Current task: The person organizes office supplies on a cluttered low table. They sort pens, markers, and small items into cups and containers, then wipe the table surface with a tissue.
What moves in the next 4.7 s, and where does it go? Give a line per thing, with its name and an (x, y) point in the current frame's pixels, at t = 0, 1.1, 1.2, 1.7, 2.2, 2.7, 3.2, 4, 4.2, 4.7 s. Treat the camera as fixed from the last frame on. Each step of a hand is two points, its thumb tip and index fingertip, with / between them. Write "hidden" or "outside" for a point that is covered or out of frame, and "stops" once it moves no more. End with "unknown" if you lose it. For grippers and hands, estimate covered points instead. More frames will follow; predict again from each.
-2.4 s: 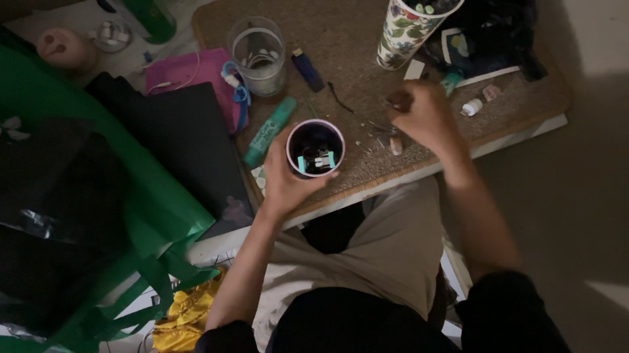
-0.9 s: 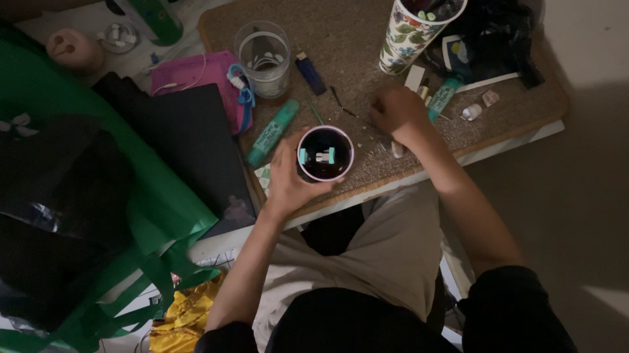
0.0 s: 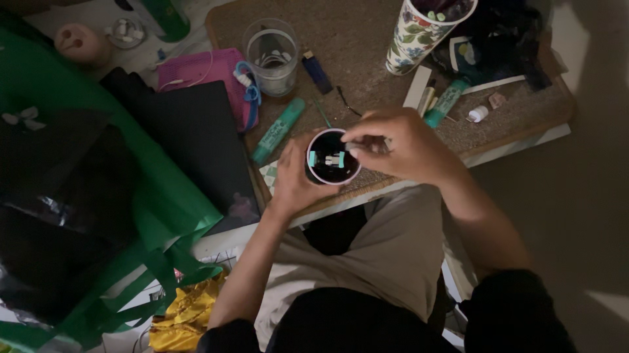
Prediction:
lilac plastic cup: (333, 157) (332, 152) (333, 154) (332, 153) (333, 152) (332, 152) (332, 151) (328, 146) (332, 108) (361, 21)
short black cord: (347, 102) (347, 102) (347, 102) (347, 102) (347, 102) (362, 96) (329, 99) stops
left hand: (341, 181)/(318, 133) (346, 178)/(314, 130) (347, 178)/(315, 130) (347, 178)/(314, 130) (348, 180)/(315, 130) (347, 178)/(314, 129) (347, 178)/(314, 128) (346, 170)/(309, 121) (355, 137)/(309, 86) (376, 48)/(339, 4)
right hand: (354, 147)/(348, 139) (391, 141)/(392, 140) (395, 130)/(396, 132) (399, 131)/(397, 126) (384, 136)/(386, 127) (410, 115)/(410, 111) (435, 90)/(434, 82) (381, 111)/(377, 110) (402, 96)/(399, 90) (396, 108)/(401, 107)

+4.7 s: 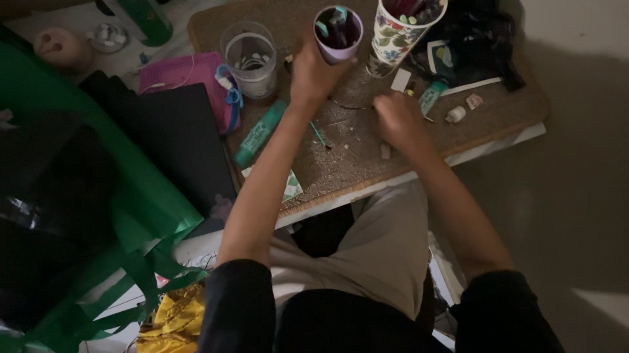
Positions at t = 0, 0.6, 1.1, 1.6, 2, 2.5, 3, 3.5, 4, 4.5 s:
lilac plastic cup: (338, 34) (330, 50) stops
thin green brush: (319, 135) (319, 135) (319, 135) (319, 135) (319, 135) (319, 135) (319, 135) (310, 143) (273, 50) hidden
left hand: (355, 59)/(317, 19) (291, 143)/(292, 137) (271, 149)/(274, 141) (180, 20)/(162, 19) (180, 21)/(176, 25) (211, 30)/(204, 32) (209, 63)/(160, 38) (288, 136)/(273, 128) (253, 124)/(246, 123) (255, 125)/(248, 121)
right hand: (377, 114)/(382, 113) (345, 109)/(345, 100) (338, 109)/(340, 96) (350, 118)/(348, 107) (351, 118)/(351, 110) (349, 118)/(349, 110) (355, 119)/(354, 110) (328, 143)/(334, 141) (293, 46)/(292, 44) (255, 51)/(261, 40)

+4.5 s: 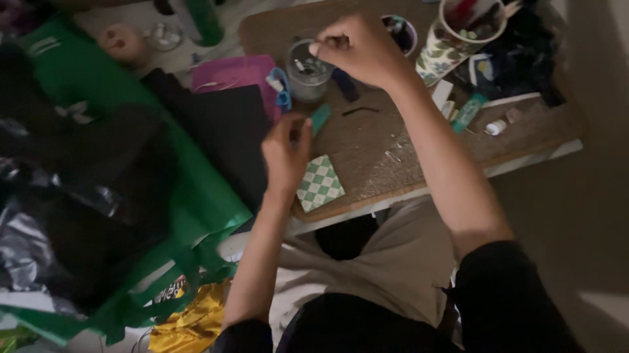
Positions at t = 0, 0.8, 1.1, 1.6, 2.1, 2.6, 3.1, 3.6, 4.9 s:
teal highlighter: (468, 113) (466, 112) (478, 105) (457, 95) (393, 38) (287, 5) (291, 38) (319, 38) (319, 38)
teal highlighter: (318, 119) (318, 119) (318, 119) (318, 119) (306, 134) (299, 142) (294, 144) (359, 23) (330, 19)
left hand: (309, 123)/(303, 119) (353, 142)/(347, 132) (378, 146)/(373, 128) (435, 127)/(440, 91) (388, 58)/(384, 26) (283, 5)/outside (287, 41)/(280, 23) (295, 23)/(285, 22) (283, 36)/(282, 29)
right hand: (317, 52)/(322, 41) (459, 106)/(495, 75) (466, 109)/(474, 107) (443, 115)/(453, 102) (395, 75)/(396, 52) (320, 141)/(310, 125) (319, 145)/(310, 131) (348, 46)/(350, 41) (324, 32)/(332, 21)

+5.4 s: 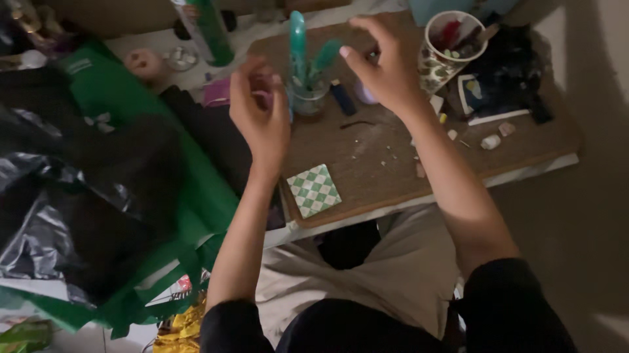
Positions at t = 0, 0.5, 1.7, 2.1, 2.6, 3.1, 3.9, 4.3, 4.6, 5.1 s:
teal highlighter: (298, 49) (298, 49) (298, 49) (298, 49) (298, 49) (298, 49) (298, 49) (298, 49) (298, 49) (306, 34)
long white box: (435, 105) (435, 105) (435, 105) (435, 105) (435, 105) (435, 105) (435, 105) (440, 106) (444, 107) (422, 108)
worn pinkish-brown eraser: (421, 170) (421, 170) (421, 170) (440, 166) hidden hidden hidden hidden hidden hidden
small cream eraser: (452, 134) (452, 134) (452, 134) (452, 134) (452, 133) (400, 72) hidden hidden hidden hidden
left hand: (280, 81)/(270, 64) (363, 134)/(364, 124) (391, 167)/(389, 158) (406, 173)/(402, 159) (399, 162)/(394, 151) (377, 145)/(368, 143) (378, 144)/(371, 140) (375, 140)/(370, 134) (349, 125)/(344, 120) (321, 37)/(305, 15)
right hand: (345, 53)/(353, 24) (424, 118)/(421, 107) (422, 149)/(427, 145) (434, 166)/(437, 162) (454, 137)/(463, 129) (417, 74)/(414, 72) (414, 83)/(412, 77) (422, 146)/(419, 132) (421, 151)/(422, 134) (436, 104)/(432, 90)

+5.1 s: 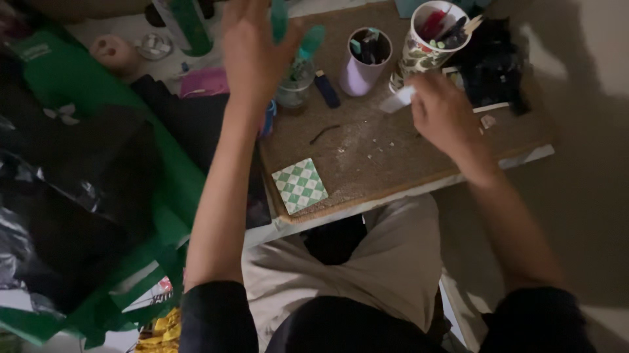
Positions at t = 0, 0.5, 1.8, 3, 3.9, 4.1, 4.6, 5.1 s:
teal highlighter: (279, 22) (296, 19) (281, 33) stops
long white box: (399, 99) (330, 23) (306, 34) stops
yellow utility knife: hidden hidden (425, 116) (302, 54) (311, 54) stops
small white sharpener: (475, 132) (475, 132) (475, 132) (475, 132) (468, 124) (419, 131) (381, 124) (386, 133)
left hand: (294, 23)/outside (306, 15)/outside (393, 136)/(393, 117) (306, 149)/(295, 141) (378, 153)/(378, 133) (384, 150)/(380, 123) (374, 133)/(378, 111) (381, 134)/(386, 121)
right hand: (413, 96)/(409, 81) (344, 12)/outside (425, 124)/(430, 116) (313, 62)/(318, 37) (464, 133)/(470, 115) (419, 138)/(422, 122) (392, 132)/(394, 114) (397, 120)/(390, 126)

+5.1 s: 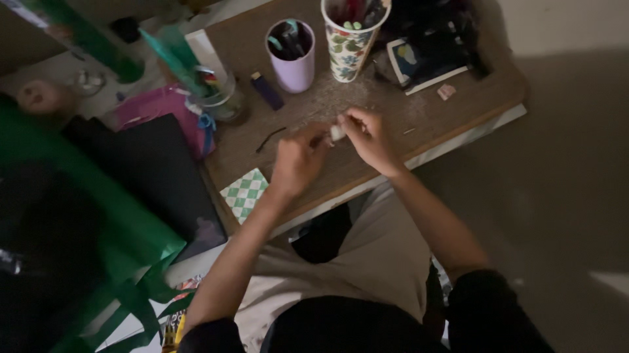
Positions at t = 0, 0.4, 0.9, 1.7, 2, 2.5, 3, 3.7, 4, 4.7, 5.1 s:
small white sharpener: (337, 132) (300, 50) (298, 52) (305, 46) stops
left hand: (324, 139)/(326, 124) (286, 58)/(291, 45) (298, 76)/(297, 58) (295, 193)/(288, 176) (292, 183)/(281, 167) (281, 163)/(288, 153) (317, 138)/(319, 132) (324, 147)/(316, 137) (338, 135)/(333, 122) (215, 154)/(201, 139) (183, 166)/(166, 149)
right hand: (341, 119)/(339, 125) (433, 100)/(432, 98) (436, 127)/(437, 117) (347, 125)/(345, 119) (354, 129)/(347, 116) (340, 146)/(333, 130) (348, 125)/(349, 119) (396, 133)/(397, 125) (360, 131)/(364, 124) (236, 121)/(252, 67) (214, 116)/(234, 59)

